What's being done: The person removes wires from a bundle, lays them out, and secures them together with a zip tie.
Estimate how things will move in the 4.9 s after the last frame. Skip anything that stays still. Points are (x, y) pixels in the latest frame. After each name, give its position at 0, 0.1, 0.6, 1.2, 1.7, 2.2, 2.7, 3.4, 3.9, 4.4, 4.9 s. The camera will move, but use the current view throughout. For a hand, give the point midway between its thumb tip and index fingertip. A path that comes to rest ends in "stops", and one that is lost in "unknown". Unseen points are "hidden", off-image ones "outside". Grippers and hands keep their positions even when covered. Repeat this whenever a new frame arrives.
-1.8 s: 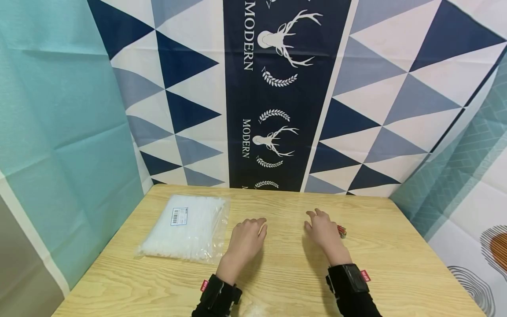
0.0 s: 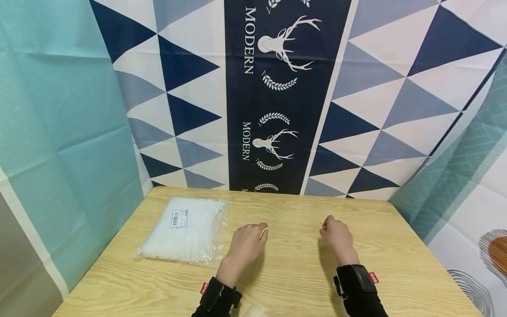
bundle of colored wires: (324, 227) (323, 228) (304, 230) (282, 231) (275, 230) (270, 227) (267, 229) (271, 228) (268, 226) (262, 219) (264, 223)
left hand: (276, 229) (276, 229) (279, 228) (282, 225) (285, 220) (280, 218) (283, 224) (287, 219) (287, 226) (282, 219) (281, 222)
right hand: (332, 230) (330, 230) (308, 231) (282, 229) (278, 228) (279, 225) (282, 225) (287, 224) (287, 229) (282, 227) (275, 239)

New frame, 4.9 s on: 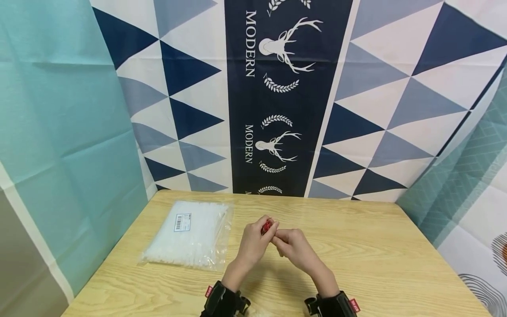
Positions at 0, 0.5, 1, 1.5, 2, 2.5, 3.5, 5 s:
bundle of colored wires: (267, 226) (260, 225) (248, 218) (263, 228) (255, 223) (245, 220) (236, 218) (254, 220)
dark brown wire: hidden hidden (267, 232) (265, 235) (262, 239) (259, 235) (254, 238) hidden
left hand: (285, 226) (276, 223) (268, 212) (283, 228) (270, 223) (259, 220) (252, 217) (274, 218)
right hand: (279, 243) (274, 248) (275, 248) (278, 241) (274, 242) (272, 246) (267, 249) (271, 237)

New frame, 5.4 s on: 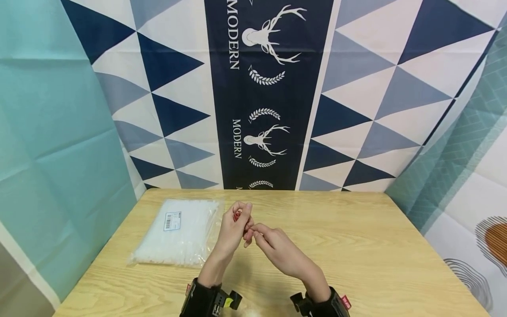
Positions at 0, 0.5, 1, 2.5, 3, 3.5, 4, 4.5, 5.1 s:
bundle of colored wires: (238, 215) (234, 214) (233, 213) (204, 208) (221, 223) (235, 234) (233, 235) stops
dark brown wire: hidden (248, 229) (249, 230) (260, 226) (259, 225) (261, 226) (265, 223) (265, 229) (265, 237)
left hand: (259, 211) (253, 209) (253, 210) (213, 199) (247, 218) (245, 237) (258, 199) (280, 222) (276, 232)
right hand: (258, 235) (257, 239) (258, 238) (268, 230) (270, 226) (270, 225) (275, 220) (276, 225) (276, 240)

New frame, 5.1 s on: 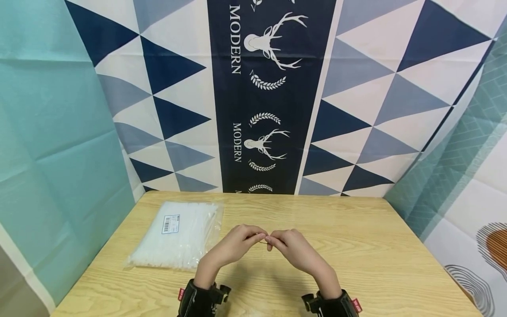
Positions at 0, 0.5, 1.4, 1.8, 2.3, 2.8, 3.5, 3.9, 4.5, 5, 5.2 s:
dark brown wire: (265, 241) (262, 235) (268, 233) (271, 231) (271, 231) (273, 230) (274, 228) (261, 222) (274, 234) (273, 259) (274, 266)
left hand: (276, 237) (266, 225) (282, 240) (275, 231) (268, 227) (265, 226) (261, 223) (252, 220) (278, 235) (275, 260) (274, 268)
right hand: (275, 245) (279, 245) (283, 242) (287, 241) (292, 244) (299, 243) (308, 239) (322, 228) (288, 237) (291, 261) (291, 268)

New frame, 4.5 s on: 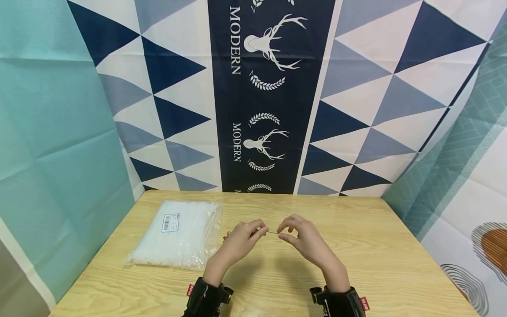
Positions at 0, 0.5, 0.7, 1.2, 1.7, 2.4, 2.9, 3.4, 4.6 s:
bundle of colored wires: (227, 236) (227, 236) (227, 236) (227, 236) hidden hidden hidden (266, 231) hidden
dark brown wire: (272, 232) (271, 258) (272, 264) (273, 268) (274, 268) (275, 273) stops
left hand: (276, 233) (273, 259) (272, 266) (267, 271) (252, 235) (242, 232) (255, 218) (276, 221) (284, 231)
right hand: (286, 236) (289, 259) (289, 266) (290, 270) (293, 266) (290, 253) (282, 246) (273, 237) (277, 239)

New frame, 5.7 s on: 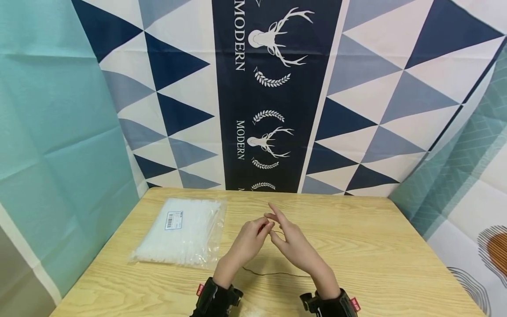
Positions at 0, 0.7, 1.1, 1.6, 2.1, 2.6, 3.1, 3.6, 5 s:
bundle of colored wires: hidden hidden hidden (242, 224) hidden hidden hidden (235, 222) (231, 225)
red wire: hidden hidden hidden (268, 231) (258, 230) (270, 221) (272, 223) (272, 223) (280, 229)
left hand: (281, 227) (270, 224) (265, 220) (263, 226) (241, 216) (243, 216) (246, 219) (247, 226) (286, 232)
right hand: (276, 218) (267, 234) (270, 232) (280, 234) (279, 239) (291, 232) stops

